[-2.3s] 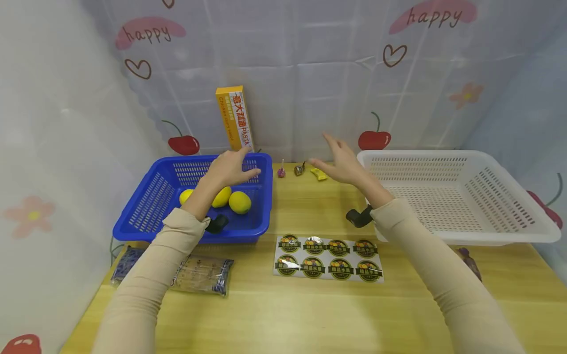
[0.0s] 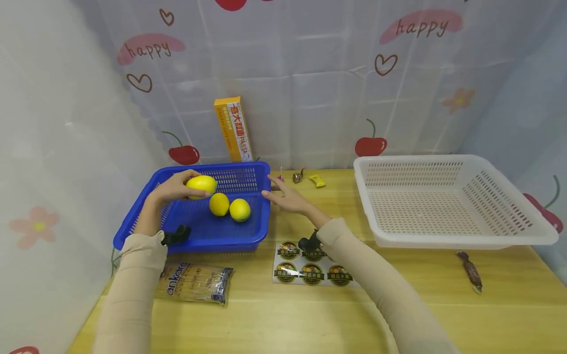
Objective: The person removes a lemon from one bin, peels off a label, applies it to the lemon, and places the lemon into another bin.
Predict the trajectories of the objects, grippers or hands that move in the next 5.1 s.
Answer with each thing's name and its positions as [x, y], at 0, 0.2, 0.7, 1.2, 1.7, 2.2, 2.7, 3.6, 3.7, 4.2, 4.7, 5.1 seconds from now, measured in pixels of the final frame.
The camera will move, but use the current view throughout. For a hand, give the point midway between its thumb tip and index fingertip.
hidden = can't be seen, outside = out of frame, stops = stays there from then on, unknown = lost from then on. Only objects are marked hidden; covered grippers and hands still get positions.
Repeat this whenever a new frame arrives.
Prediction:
yellow lemon: [201, 185] [212, 183] [247, 185] [286, 194] [310, 207] [312, 215] stops
left hand: [208, 186] [218, 184] [254, 187] [293, 194] [316, 208] [318, 215] [317, 214] [314, 208] [315, 213] [300, 243] [301, 242] [304, 245]
right hand: [268, 184] [277, 183] [307, 187] [329, 217] [330, 245] [331, 254] [331, 256] [331, 256] [332, 255] [334, 245] [320, 243] [321, 244]

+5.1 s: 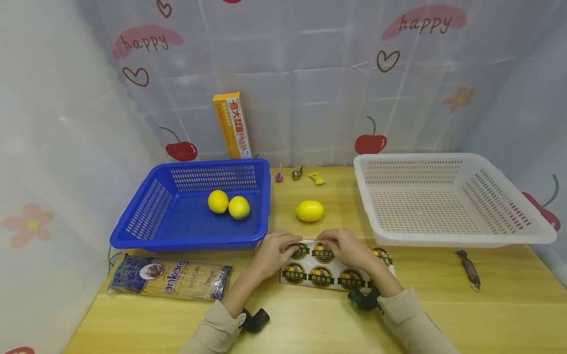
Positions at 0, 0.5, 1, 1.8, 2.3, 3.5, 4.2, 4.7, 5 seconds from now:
yellow lemon: [309, 210] [309, 210] [309, 210] [309, 210] [312, 211] [316, 194] [317, 193] [317, 191] [321, 188]
round green and gold sticker: [299, 251] [299, 250] [302, 251] [306, 223] [312, 209] [317, 194] [316, 192] [318, 191] [324, 186]
left hand: [303, 244] [303, 243] [300, 246] [302, 218] [307, 203] [315, 188] [309, 183] stops
right hand: [321, 242] [323, 243] [325, 246] [331, 206] [326, 196] [322, 182] [318, 180] [329, 179] [335, 179]

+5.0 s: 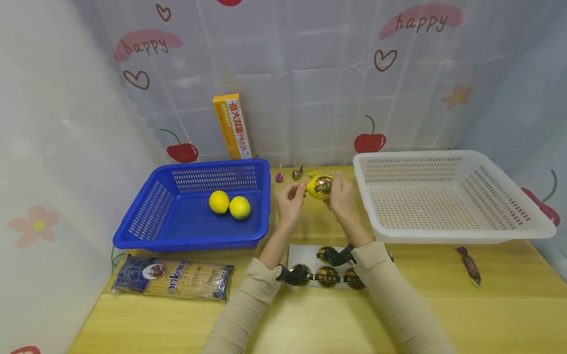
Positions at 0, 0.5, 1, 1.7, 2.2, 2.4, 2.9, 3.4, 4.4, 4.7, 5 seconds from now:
yellow lemon: [321, 187] [346, 176] [395, 150] [388, 170] [376, 184] stops
round green and gold sticker: [323, 185] [350, 174] [400, 146] [389, 166] [374, 181] stops
left hand: [307, 184] [329, 180] [364, 175] [369, 185] [370, 184] [370, 184] [368, 186] [326, 179] [212, 172] [209, 184] [218, 192]
right hand: [334, 177] [359, 166] [411, 137] [391, 161] [380, 176] [382, 178] [391, 177] [375, 157] [278, 170] [268, 178] [267, 178]

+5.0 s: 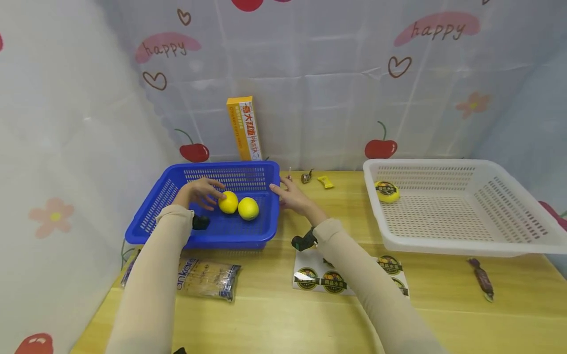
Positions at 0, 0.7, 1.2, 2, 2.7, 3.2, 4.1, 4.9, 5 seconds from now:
yellow lemon: [228, 203] [228, 206] [219, 185] [282, 189] [322, 218] [321, 218] [320, 211] stops
left hand: [228, 192] [232, 201] [227, 182] [288, 186] [328, 216] [327, 217] [323, 208] [322, 210] [327, 219]
right hand: [276, 181] [276, 181] [277, 183] [330, 204] [351, 234] [352, 258] [350, 257] [349, 252] [347, 247]

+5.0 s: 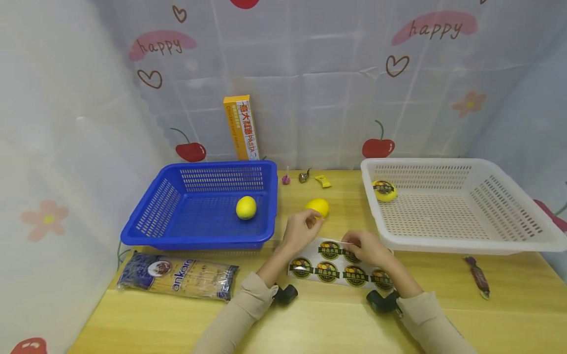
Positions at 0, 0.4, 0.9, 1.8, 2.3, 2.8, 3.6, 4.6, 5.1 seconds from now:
white sheet of round stickers: [342, 264] [336, 257] [332, 254] [339, 267] stops
round green and gold sticker: [330, 250] [324, 242] [324, 236] [326, 246] [316, 230] [306, 221] [315, 205] [324, 203] [324, 199]
left hand: [325, 219] [327, 243] [327, 239] [325, 244] [312, 226] [302, 219] [309, 202] [318, 196] [312, 197]
right hand: [346, 247] [340, 235] [340, 237] [342, 246] [341, 222] [325, 194] [325, 190] [327, 190] [317, 196]

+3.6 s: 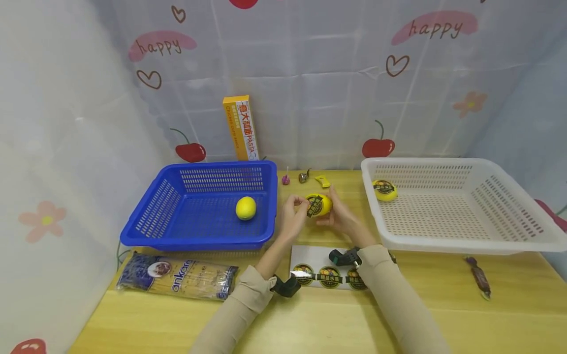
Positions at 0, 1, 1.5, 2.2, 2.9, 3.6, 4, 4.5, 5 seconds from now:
yellow lemon: [319, 205] [319, 203] [320, 202] [318, 207] [319, 204] [395, 171] [417, 172] [417, 181] [408, 191]
round green and gold sticker: [315, 206] [323, 203] [323, 199] [318, 204] [321, 201] [399, 167] [420, 169] [417, 178] [411, 186]
left hand: [309, 202] [318, 197] [312, 198] [311, 201] [308, 198] [265, 189] [252, 190] [291, 187] [359, 201]
right hand: [325, 190] [327, 190] [317, 196] [329, 200] [327, 194] [402, 160] [425, 161] [422, 172] [417, 184]

